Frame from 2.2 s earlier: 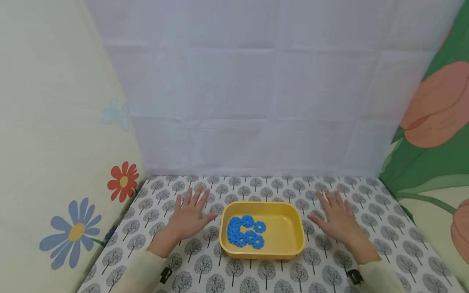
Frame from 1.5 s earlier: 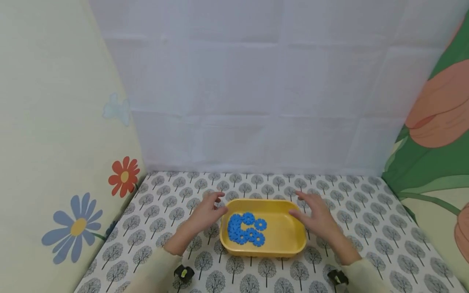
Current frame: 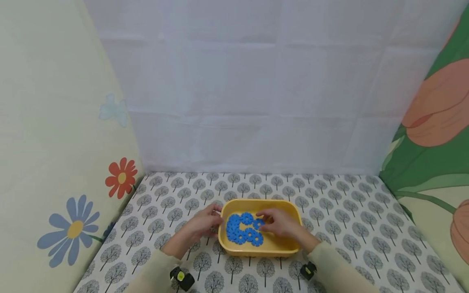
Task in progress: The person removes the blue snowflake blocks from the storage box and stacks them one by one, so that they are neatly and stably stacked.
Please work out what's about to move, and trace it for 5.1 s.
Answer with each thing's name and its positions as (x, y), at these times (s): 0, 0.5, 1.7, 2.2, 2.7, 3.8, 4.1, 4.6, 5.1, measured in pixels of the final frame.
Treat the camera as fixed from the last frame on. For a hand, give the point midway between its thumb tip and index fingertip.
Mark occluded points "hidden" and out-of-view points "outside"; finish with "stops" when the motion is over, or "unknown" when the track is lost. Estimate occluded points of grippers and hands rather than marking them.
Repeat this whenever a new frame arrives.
blue snowflake block: (259, 225) (259, 225) (260, 224) (261, 224) (262, 223) (306, 207) (315, 207) (323, 208) (326, 210)
right hand: (242, 222) (242, 223) (243, 223) (244, 223) (245, 221) (287, 206) (297, 206) (305, 206) (308, 208)

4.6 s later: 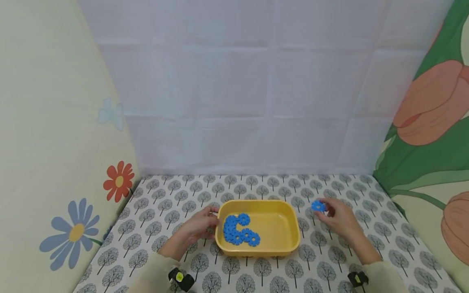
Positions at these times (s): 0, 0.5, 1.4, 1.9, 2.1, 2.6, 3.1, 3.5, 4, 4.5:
blue snowflake block: (318, 207) (321, 209) (316, 216) stops
right hand: (301, 206) (304, 208) (299, 215) (297, 212) (291, 207) (271, 205) (254, 209) (245, 216) (238, 224) (237, 234)

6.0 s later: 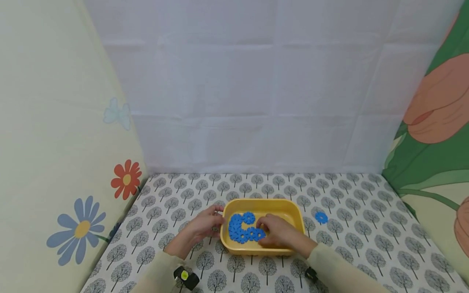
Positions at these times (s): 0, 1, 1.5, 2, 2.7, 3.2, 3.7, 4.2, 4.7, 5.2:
blue snowflake block: (259, 234) (261, 227) (274, 216) (299, 209) (319, 210) (322, 213) stops
right hand: (242, 235) (245, 225) (257, 216) (281, 208) (302, 208) (304, 212) (303, 214) (303, 215) (300, 209) (279, 207)

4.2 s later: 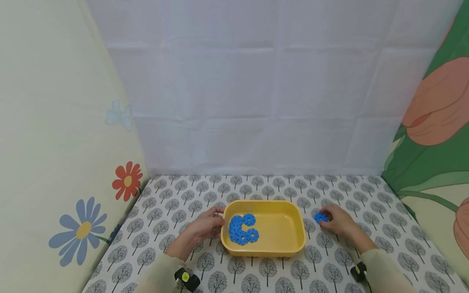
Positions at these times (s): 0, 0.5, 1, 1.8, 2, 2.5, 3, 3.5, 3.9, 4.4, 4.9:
right hand: (303, 216) (300, 210) (279, 208) (246, 220) (241, 224) (237, 233) stops

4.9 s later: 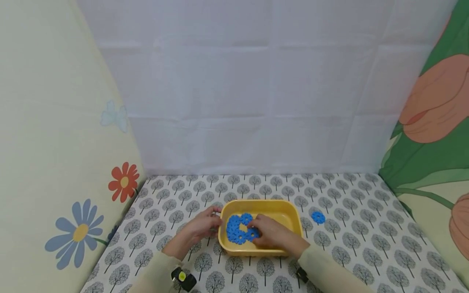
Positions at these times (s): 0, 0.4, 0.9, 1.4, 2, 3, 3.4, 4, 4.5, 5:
blue snowflake block: (252, 234) (252, 234) (253, 233) (260, 223) (279, 214) (315, 209) (318, 211) (320, 214) stops
right hand: (235, 234) (236, 233) (236, 232) (243, 223) (262, 214) (297, 207) (301, 208) (302, 213) stops

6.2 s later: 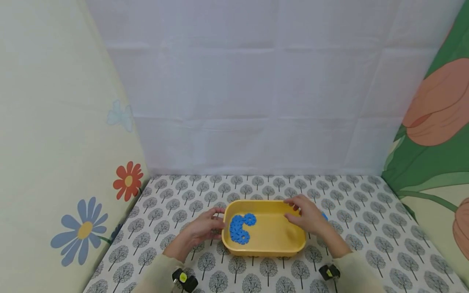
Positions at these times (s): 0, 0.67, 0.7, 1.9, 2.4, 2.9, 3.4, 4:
right hand: (269, 207) (245, 215) (245, 215) (228, 232) (227, 236) (226, 237) (227, 236) (228, 233)

